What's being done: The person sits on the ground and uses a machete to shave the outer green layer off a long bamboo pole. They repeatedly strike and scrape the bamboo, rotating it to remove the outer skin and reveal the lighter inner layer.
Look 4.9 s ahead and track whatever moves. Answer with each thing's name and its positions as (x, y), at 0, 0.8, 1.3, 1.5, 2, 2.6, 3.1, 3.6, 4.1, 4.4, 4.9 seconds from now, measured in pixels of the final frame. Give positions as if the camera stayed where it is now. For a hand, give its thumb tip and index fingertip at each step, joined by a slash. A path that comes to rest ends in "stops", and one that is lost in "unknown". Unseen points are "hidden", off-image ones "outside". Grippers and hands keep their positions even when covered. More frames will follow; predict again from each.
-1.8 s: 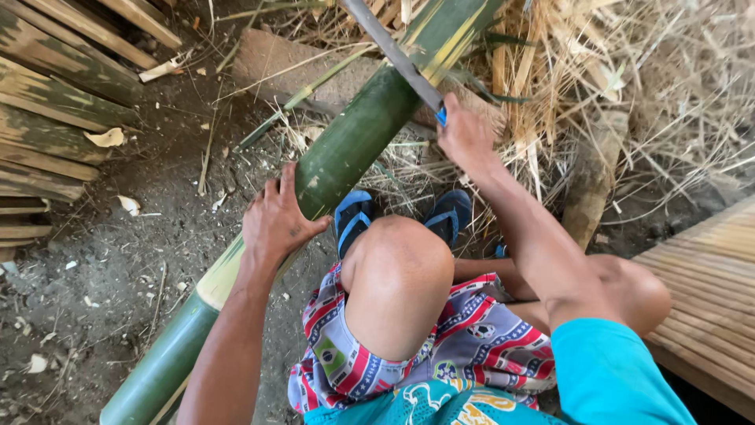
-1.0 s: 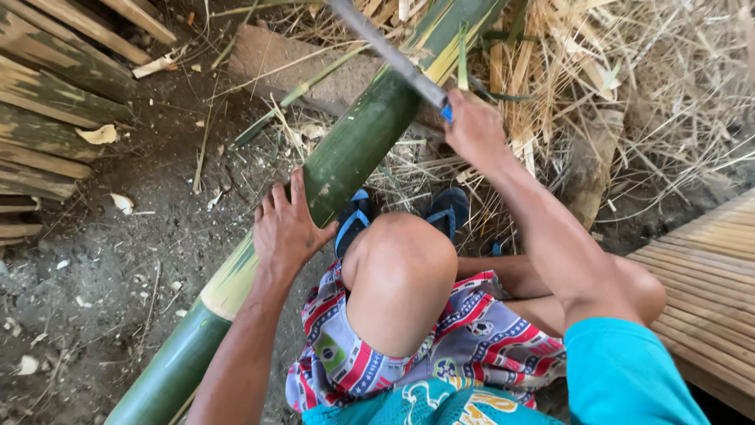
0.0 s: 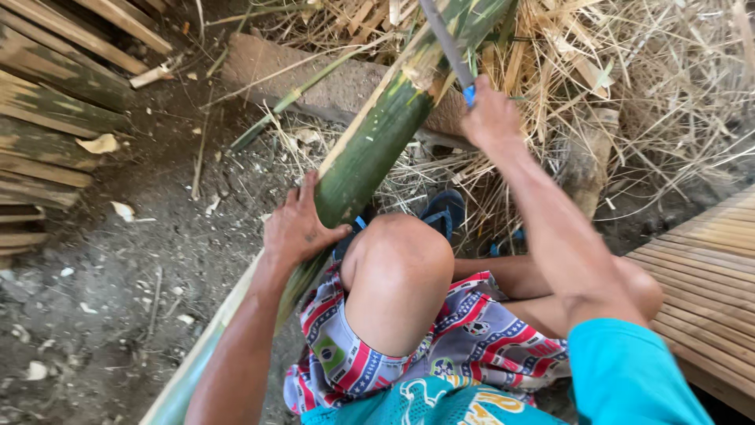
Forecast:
green bamboo pole: (344, 183) (347, 185) (352, 185) (375, 160) (389, 119) (401, 112) (353, 149) (334, 172) (319, 193) (318, 195) (309, 212)
blue-handled machete: (449, 50) (377, 89) (504, 26) (491, 30) (412, 43) (465, 5) (460, 18) (351, 98) (465, 27) (467, 38) (365, 75)
left hand: (348, 232)/(308, 169) (345, 233)/(304, 168) (347, 238)/(306, 174) (383, 191)/(339, 134) (404, 146)/(357, 97) (433, 110)/(388, 53) (321, 232)/(284, 169) (346, 209)/(311, 143) (317, 263)/(276, 207) (312, 261)/(276, 216) (285, 215)/(275, 217)
right hand: (470, 109)/(470, 100) (449, 131)/(450, 131) (526, 69)/(524, 65) (512, 73)/(515, 70) (480, 93)/(475, 94) (496, 78)/(495, 79) (502, 78)/(503, 82) (437, 130)/(439, 122) (487, 98)/(494, 95) (482, 119)/(497, 105) (422, 140)/(425, 124)

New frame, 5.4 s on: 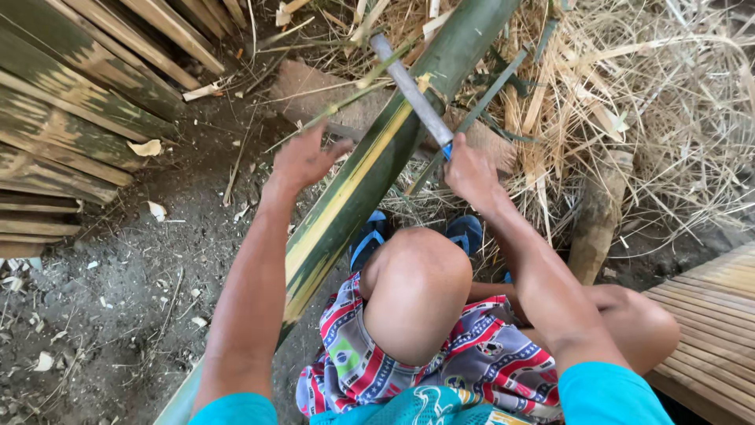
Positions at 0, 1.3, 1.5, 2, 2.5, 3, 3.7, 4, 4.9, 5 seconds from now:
green bamboo pole: (335, 213) (349, 179) (350, 184) (362, 187) (364, 197) (362, 196) (364, 189) (367, 190) stops
blue-handled machete: (413, 94) (487, 153) (492, 141) (386, 96) (434, 74) (374, 141) (409, 87) (435, 72) (408, 103) (407, 99)
left hand: (348, 146)/(320, 117) (353, 203)/(322, 153) (356, 209)/(323, 153) (371, 224)/(336, 169) (370, 238)/(345, 189) (371, 234)/(343, 189) (373, 231)/(344, 185) (373, 231)/(345, 185) (360, 221)/(342, 182) (363, 222)/(349, 181)
right hand: (454, 158)/(459, 146) (481, 214)/(482, 221) (491, 208)/(493, 204) (435, 150)/(447, 139) (479, 143)/(490, 133) (452, 167)/(445, 148) (472, 145)/(473, 135) (482, 129)/(486, 130) (438, 166)/(459, 154) (433, 168)/(458, 155)

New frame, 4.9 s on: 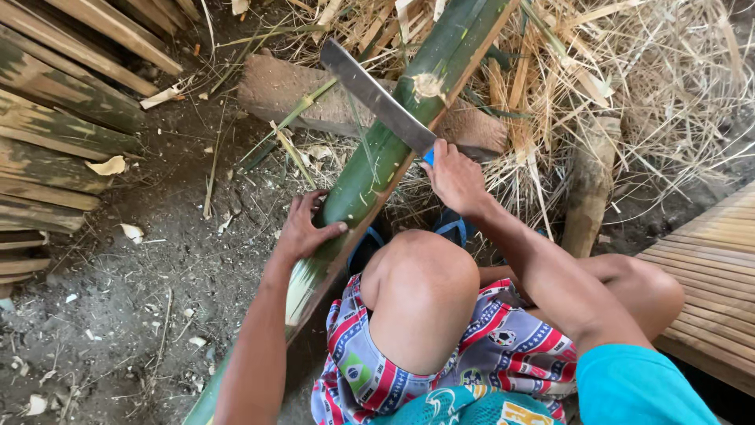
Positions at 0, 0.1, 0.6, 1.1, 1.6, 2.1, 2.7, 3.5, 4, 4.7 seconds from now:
green bamboo pole: (352, 198) (350, 200) (354, 200) (339, 212) (340, 224) (346, 221) (349, 218) (344, 214) (351, 214) (351, 215)
blue-handled machete: (382, 102) (381, 97) (402, 83) (380, 100) (347, 181) (453, 53) (361, 150) (360, 122) (351, 162) (384, 94)
left hand: (348, 229)/(323, 189) (350, 230)/(331, 187) (356, 219)/(342, 183) (345, 259)/(300, 204) (349, 247)/(315, 202) (354, 248)/(313, 200) (353, 241)/(318, 198) (358, 242)/(308, 189) (364, 246)/(316, 191) (358, 248)/(321, 190)
right hand: (421, 163)/(440, 148) (416, 166)/(440, 150) (408, 156)/(432, 149) (430, 146)/(449, 122) (423, 184)/(429, 168) (469, 83)/(482, 77) (447, 148)/(455, 136) (431, 155)/(443, 139) (434, 162)/(440, 152) (465, 119)/(475, 108)

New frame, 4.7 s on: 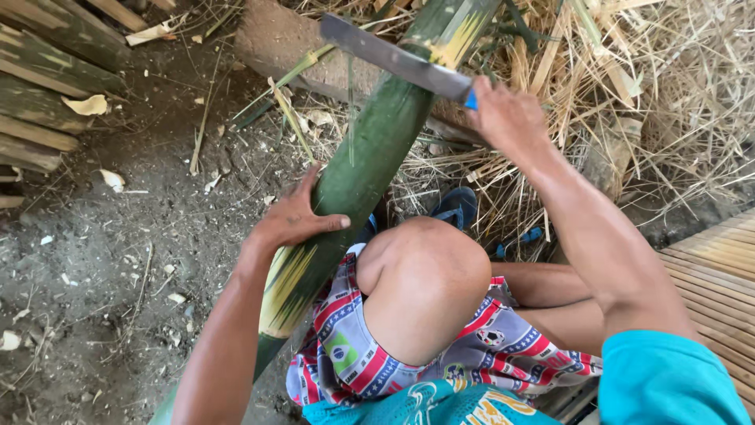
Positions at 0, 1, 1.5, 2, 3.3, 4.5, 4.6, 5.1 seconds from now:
green bamboo pole: (348, 189) (349, 189) (350, 186) (341, 184) (345, 189) (330, 189) stops
blue-handled machete: (401, 63) (425, 56) (441, 41) (505, 50) (413, 54) (366, 91) (334, 138) (482, 56)
left hand: (351, 224)/(320, 157) (351, 231)/(313, 165) (352, 230)/(313, 161) (342, 228)/(304, 158) (351, 234)/(315, 166) (329, 224)/(300, 165) (327, 223)/(299, 159) (332, 219)/(301, 157)
right hand: (484, 103)/(497, 91) (465, 108)/(476, 106) (472, 102)/(483, 93) (508, 101)/(518, 100) (465, 117)/(471, 111) (424, 157)/(437, 136) (413, 174)/(422, 151) (484, 108)/(490, 105)

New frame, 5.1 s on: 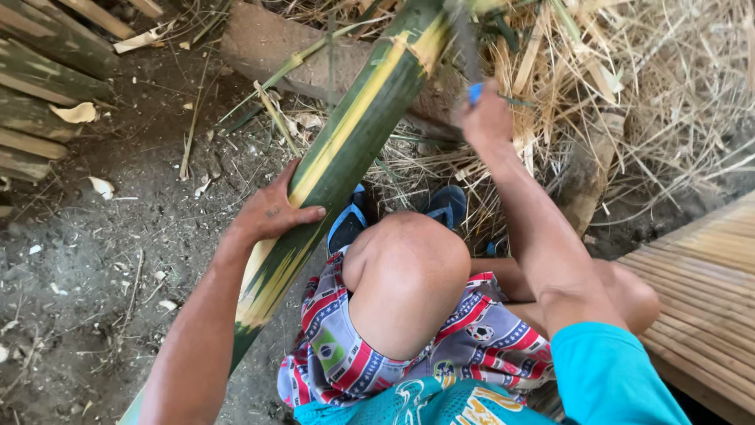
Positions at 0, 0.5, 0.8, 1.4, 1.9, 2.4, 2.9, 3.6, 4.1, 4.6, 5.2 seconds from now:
blue-handled machete: (467, 47) (411, 49) (420, 51) (456, 40) (489, 56) (376, 76) (453, 38) (344, 133) (461, 45) (351, 91) (333, 131)
left hand: (324, 215)/(291, 155) (330, 218)/(296, 154) (332, 217)/(299, 152) (336, 218)/(299, 148) (337, 216)/(303, 146) (321, 212)/(293, 161) (339, 226)/(293, 159) (334, 222)/(292, 159) (324, 219)/(286, 161) (327, 224)/(304, 172) (332, 217)/(293, 158)
right hand: (471, 99)/(478, 97) (444, 108)/(454, 96) (468, 101)/(478, 95) (478, 97)/(489, 90) (481, 119)/(497, 110) (437, 132)/(453, 110) (467, 86)/(473, 82) (425, 149)/(429, 134) (459, 86)/(472, 78) (419, 146)/(427, 132) (421, 151)/(421, 132)

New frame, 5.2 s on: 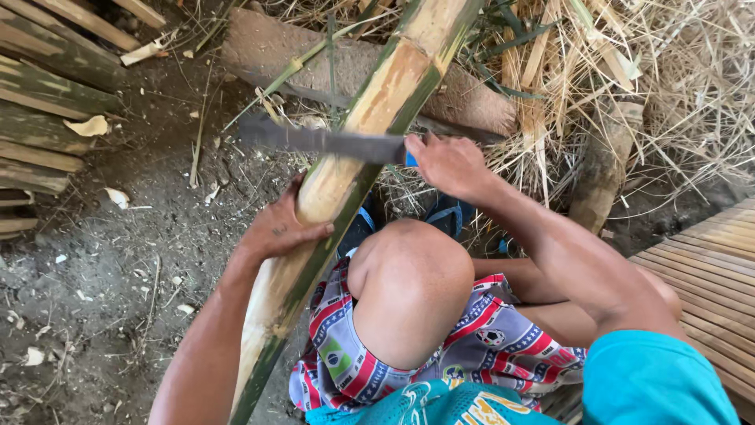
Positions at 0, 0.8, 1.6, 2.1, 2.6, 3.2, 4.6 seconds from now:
blue-handled machete: (333, 143) (347, 93) (431, 59) (342, 95) (428, 52) (406, 61) (371, 85)
right hand: (422, 160)/(421, 141) (431, 141)/(433, 128) (472, 103)/(485, 94) (419, 147)/(426, 135) (474, 100)/(477, 88) (437, 121)/(442, 111) (454, 137)/(454, 127)

